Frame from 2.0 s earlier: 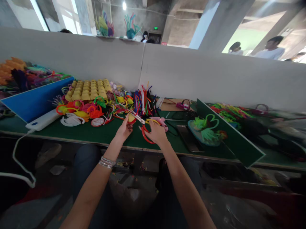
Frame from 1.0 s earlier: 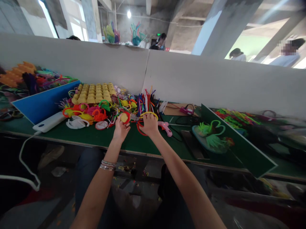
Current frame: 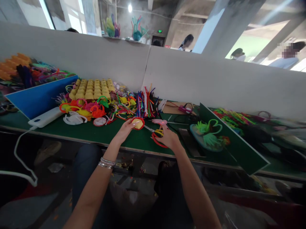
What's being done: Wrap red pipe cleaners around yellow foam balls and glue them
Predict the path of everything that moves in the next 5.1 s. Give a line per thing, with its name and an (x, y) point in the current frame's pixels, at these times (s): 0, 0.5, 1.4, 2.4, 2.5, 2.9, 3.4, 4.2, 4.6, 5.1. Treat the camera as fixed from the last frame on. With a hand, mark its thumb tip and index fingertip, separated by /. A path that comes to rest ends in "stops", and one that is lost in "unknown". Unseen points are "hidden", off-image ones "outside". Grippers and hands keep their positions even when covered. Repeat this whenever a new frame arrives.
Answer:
yellow foam ball wrapped with red pipe cleaner: (138, 123) (145, 128) (146, 129) stops
left hand: (137, 122)/(137, 120) (143, 130)/(144, 124) (144, 131)/(146, 126) (142, 130)/(147, 126) (141, 129)/(145, 125) (144, 137)/(144, 124) (145, 139)/(146, 126) (144, 137)/(144, 125) (143, 135)/(143, 124) (143, 134)/(145, 126)
right hand: (156, 137)/(159, 130) (155, 130)/(155, 133) (153, 131)/(155, 135) (157, 134)/(158, 135) (157, 134)/(158, 134) (160, 130)/(160, 127) (151, 138)/(154, 125) (147, 139)/(149, 126) (146, 138)/(148, 126) (151, 133)/(150, 129)

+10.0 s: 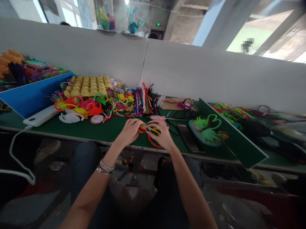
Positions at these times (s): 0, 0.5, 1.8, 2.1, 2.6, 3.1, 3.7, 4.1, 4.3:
left hand: (137, 130)/(144, 124) (137, 131)/(144, 125) (137, 131)/(145, 125) (137, 131)/(144, 125) (137, 131)/(145, 125) (137, 131)/(144, 125) (143, 132)/(142, 123) (145, 130)/(138, 118) (144, 127)/(136, 116)
right hand: (148, 131)/(147, 127) (147, 131)/(146, 128) (147, 131)/(146, 128) (147, 131)/(146, 128) (147, 131)/(146, 129) (148, 132)/(147, 129) (153, 125)/(155, 127) (155, 124)/(158, 124) (156, 123)/(157, 122)

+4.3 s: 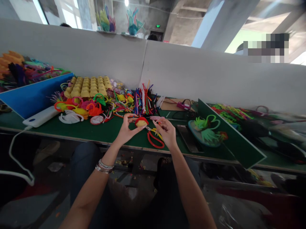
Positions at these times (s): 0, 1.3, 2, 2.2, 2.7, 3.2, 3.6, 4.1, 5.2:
yellow foam ball wrapped with red pipe cleaner: (142, 123) (138, 122) (138, 122) (138, 122) (138, 122) (138, 123) (138, 123) (138, 122) (135, 120)
left hand: (144, 127)/(135, 117) (136, 118)/(138, 118) (136, 118)/(138, 118) (136, 118)/(138, 118) (136, 118)/(138, 118) (136, 119)/(138, 118) (136, 119)/(138, 118) (135, 119)/(137, 117) (133, 116)/(140, 118)
right hand: (155, 124)/(157, 123) (150, 129)/(145, 121) (150, 129)/(145, 121) (149, 130)/(144, 122) (149, 129)/(144, 121) (149, 130)/(144, 122) (149, 130)/(144, 122) (148, 131)/(143, 124) (154, 127)/(151, 119)

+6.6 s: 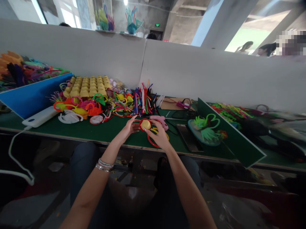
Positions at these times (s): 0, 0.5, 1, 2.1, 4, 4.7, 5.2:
yellow foam ball wrapped with red pipe cleaner: (145, 125) (149, 124) (144, 122) (138, 121) (138, 122) (139, 122) (144, 126)
pink hot glue gun: (160, 120) (160, 120) (160, 120) (160, 120) hidden (165, 109) (150, 115)
left hand: (138, 118)/(140, 120) (144, 132)/(148, 125) (142, 127)/(140, 118) (141, 125)/(136, 118) (142, 126)/(137, 118) (142, 125)/(138, 121) (146, 129)/(140, 120)

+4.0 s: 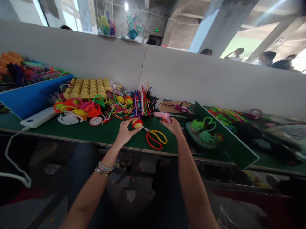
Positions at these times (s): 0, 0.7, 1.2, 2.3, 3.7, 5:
yellow foam ball wrapped with red pipe cleaner: (137, 124) (138, 124) (143, 128) (146, 123) (136, 120) (135, 121)
pink hot glue gun: hidden (164, 112) (149, 117) (150, 116) (160, 112) (155, 116)
left hand: (141, 129)/(136, 120) (141, 127)/(137, 123) (145, 131)/(139, 123) (147, 131)/(139, 120) (139, 124)/(133, 118) (139, 126)/(130, 118)

